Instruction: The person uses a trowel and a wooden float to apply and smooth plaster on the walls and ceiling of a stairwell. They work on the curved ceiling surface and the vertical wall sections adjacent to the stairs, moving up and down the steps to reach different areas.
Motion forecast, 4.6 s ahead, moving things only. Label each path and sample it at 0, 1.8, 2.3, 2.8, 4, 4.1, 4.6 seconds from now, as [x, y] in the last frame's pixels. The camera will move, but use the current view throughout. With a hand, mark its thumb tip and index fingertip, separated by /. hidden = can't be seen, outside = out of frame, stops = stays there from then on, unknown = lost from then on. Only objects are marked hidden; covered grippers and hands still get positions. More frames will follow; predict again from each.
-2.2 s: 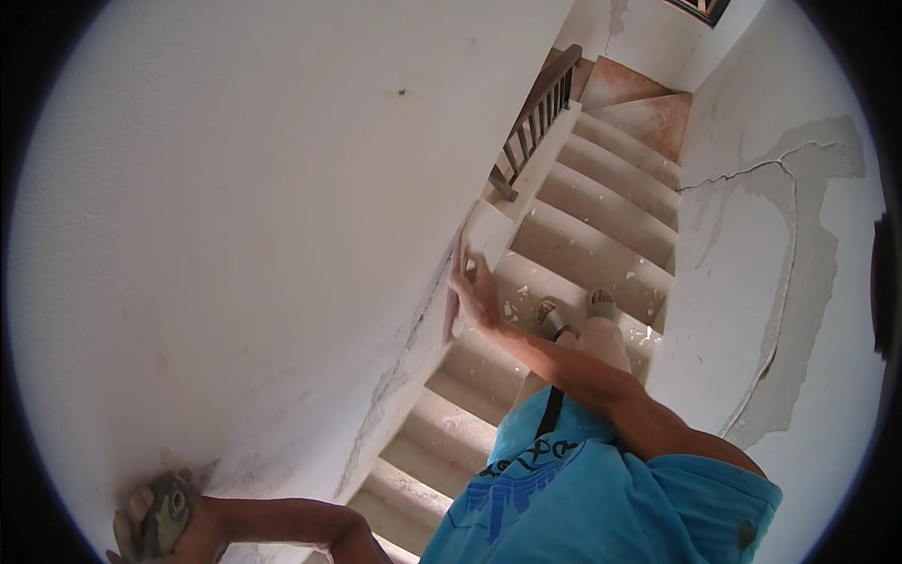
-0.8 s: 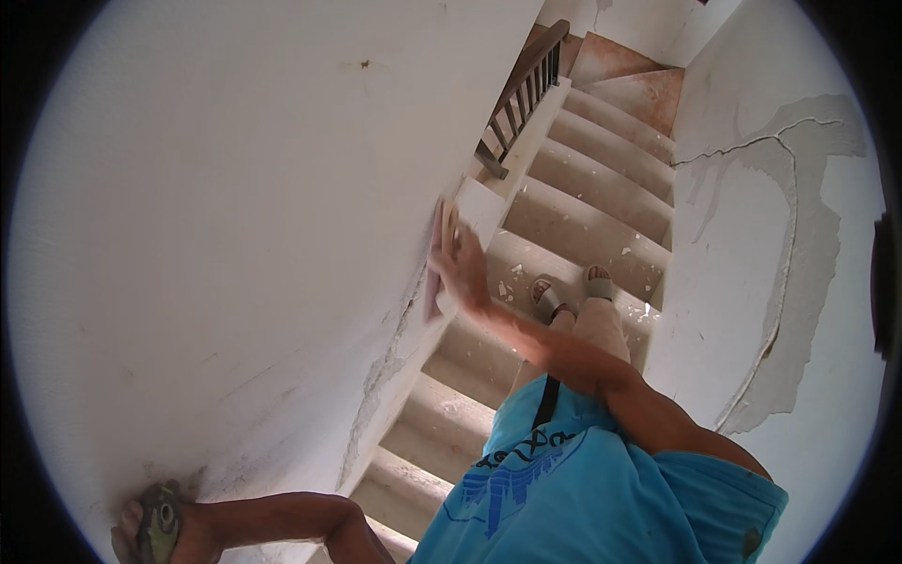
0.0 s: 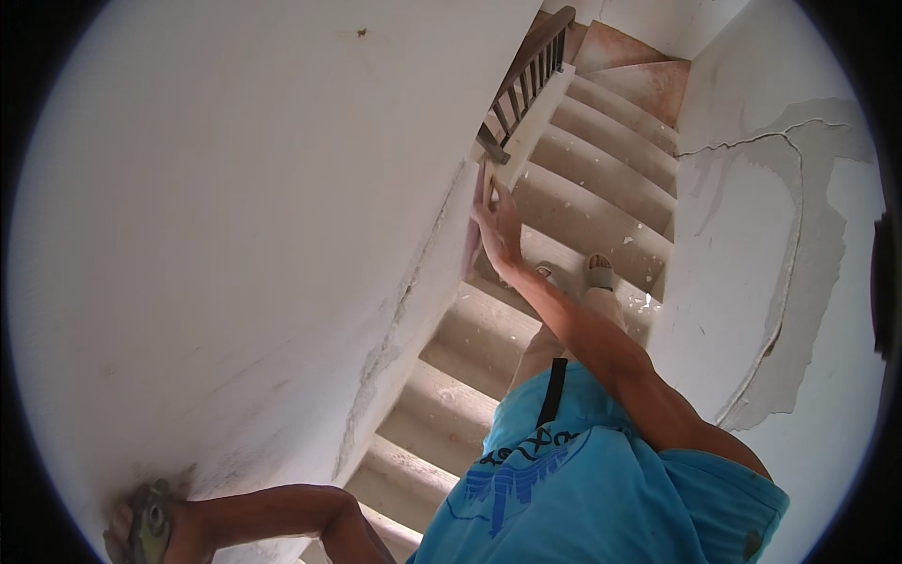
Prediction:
wooden sanding float: [479, 216] [450, 208] [457, 204] [464, 258] [488, 290] [474, 297] [462, 289]
putty knife with green-grey handle: [148, 530] [145, 525] [172, 543] [198, 558] [552, 442] [550, 447] [646, 367]
right hand: [472, 211]/[483, 190] [450, 204]/[460, 190] [448, 198]/[466, 187] [455, 242]/[458, 234] [500, 297]/[482, 316] [488, 306]/[474, 321] [478, 299]/[471, 302]

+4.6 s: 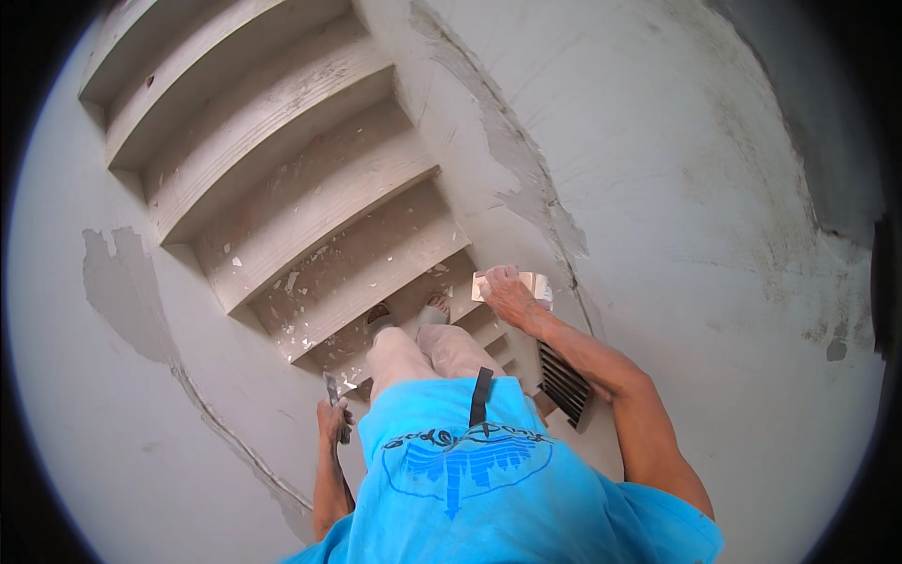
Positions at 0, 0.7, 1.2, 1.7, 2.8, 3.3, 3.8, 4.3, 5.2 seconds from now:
wooden sanding float: [510, 288] [530, 111] [532, 137] [497, 80] outside [444, 12] [438, 46] [440, 71] [440, 110]
putty knife with green-grey handle: [337, 405] [352, 444] [385, 459] [391, 457] [406, 467] [413, 472] [416, 485] stops
left hand: [343, 400]/[343, 402] [354, 436]/[355, 436] [382, 448]/[384, 448] [389, 448]/[391, 448] [403, 458]/[407, 458] [408, 464]/[412, 464] [417, 478]/[416, 475] stops
right hand: [494, 296]/[491, 284] [514, 123]/[509, 117] [517, 143]/[504, 137] [483, 85]/[475, 77] [449, 10]/[441, 5] [436, 36]/[433, 30] [438, 65]/[428, 61] [436, 87]/[427, 80] [434, 122]/[433, 118]

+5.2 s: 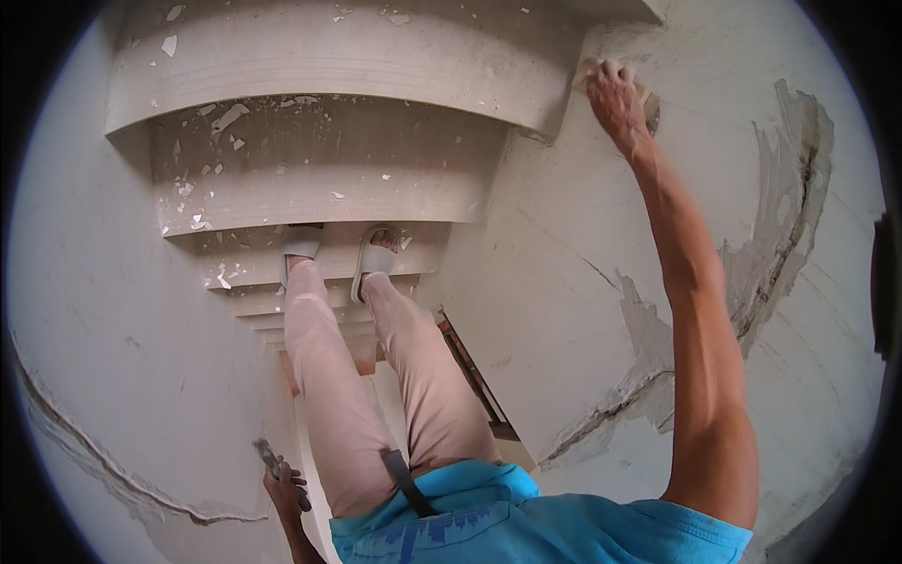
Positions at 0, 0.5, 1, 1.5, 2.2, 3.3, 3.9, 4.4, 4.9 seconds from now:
wooden sanding float: [616, 94] [623, 126] [597, 145] [663, 152] [643, 230] [572, 173] [571, 169] [565, 177] [567, 189]
putty knife with green-grey handle: [279, 471] [293, 461] [278, 461] [280, 449] [290, 447] [374, 301] [362, 293] stops
left hand: [284, 465]/[280, 457] [297, 455]/[295, 447] [285, 455]/[282, 447] [288, 444]/[285, 436] [293, 443]/[293, 433] [389, 292]/[388, 282] [375, 281]/[377, 273] [372, 278]/[375, 270] [371, 274]/[374, 267]
right hand: [598, 95]/[597, 89] [603, 130]/[600, 117] [582, 145]/[581, 134] [643, 150]/[636, 136] [628, 221]/[619, 208] [555, 174]/[556, 161] [553, 172]/[555, 161] [549, 180]/[548, 161] [546, 192]/[542, 178]

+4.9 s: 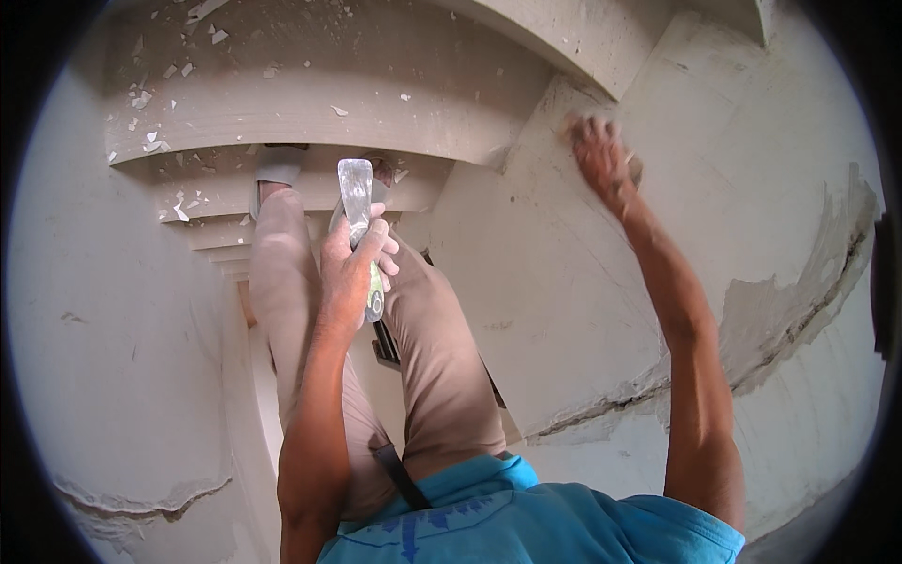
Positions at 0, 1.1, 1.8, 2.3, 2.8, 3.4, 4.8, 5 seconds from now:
wooden sanding float: [602, 151] [542, 232] [559, 151] [558, 133] [540, 161] [551, 149] [598, 122] [601, 121]
right hand: [579, 149]/[576, 132] [532, 241]/[528, 225] [538, 160]/[537, 149] [542, 143]/[540, 134] [527, 168]/[530, 157] [548, 155]/[548, 140] [584, 122]/[591, 109] [586, 121]/[593, 110]

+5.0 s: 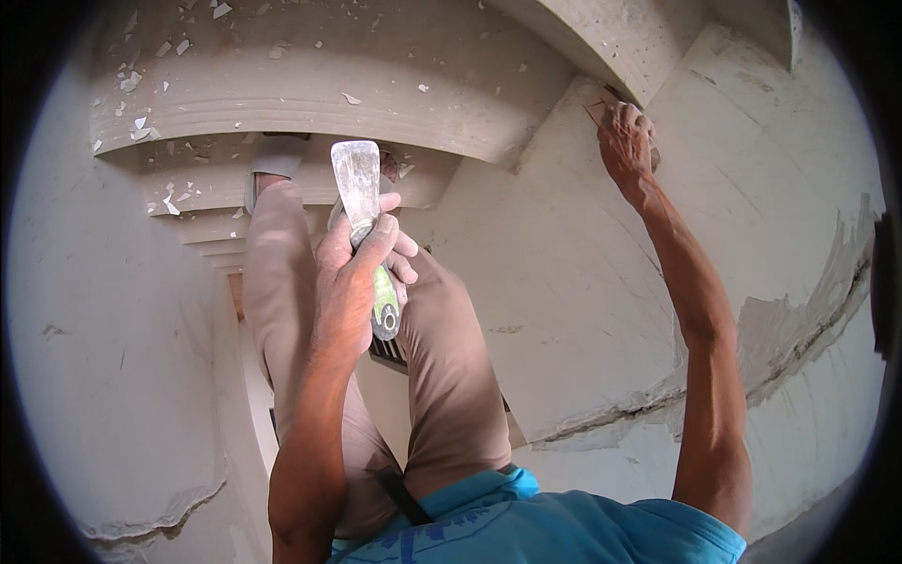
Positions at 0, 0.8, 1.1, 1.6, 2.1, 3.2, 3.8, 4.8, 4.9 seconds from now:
wooden sanding float: [623, 130] [609, 117] [609, 116] [641, 137] [636, 138] [600, 117] [594, 129] [602, 108] [600, 107]
right hand: [608, 128]/[616, 118] [598, 115]/[604, 112] [591, 111]/[600, 108] [626, 136]/[630, 111] [624, 136]/[629, 116] [588, 123]/[592, 115] [585, 130]/[587, 124] [589, 114]/[587, 97] [589, 112]/[591, 97]

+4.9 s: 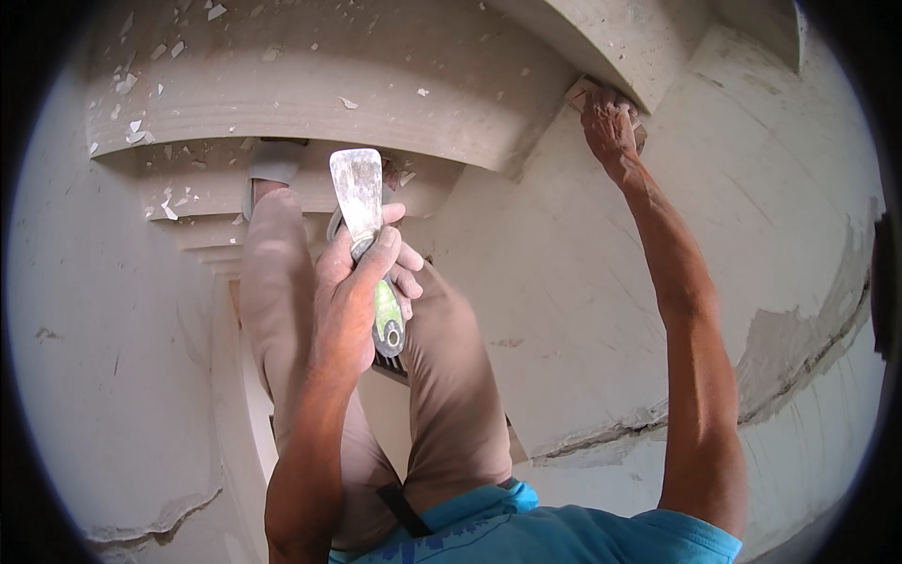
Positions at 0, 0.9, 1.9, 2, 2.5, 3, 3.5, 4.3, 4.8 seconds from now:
wooden sanding float: [606, 114] [601, 146] [575, 155] [555, 182] [567, 173] [589, 175] [641, 164] [626, 145] [592, 172]
putty knife with green-grey handle: [368, 250] [360, 250] [342, 256] [342, 254] [355, 253] [355, 250] [351, 256] [348, 255] [355, 257]
left hand: [393, 229]/[398, 211] [381, 228]/[387, 209] [363, 237]/[372, 218] [366, 233]/[376, 217] [378, 231]/[383, 213] [376, 230]/[382, 211] [368, 233]/[378, 215] [365, 234]/[375, 212] [373, 235]/[383, 214]
right hand: [594, 119]/[597, 103] [591, 151]/[593, 132] [571, 168]/[569, 153] [558, 198]/[555, 186] [562, 182]/[564, 167] [583, 186]/[581, 167] [633, 166]/[634, 143] [613, 150]/[617, 125] [578, 193]/[575, 172]

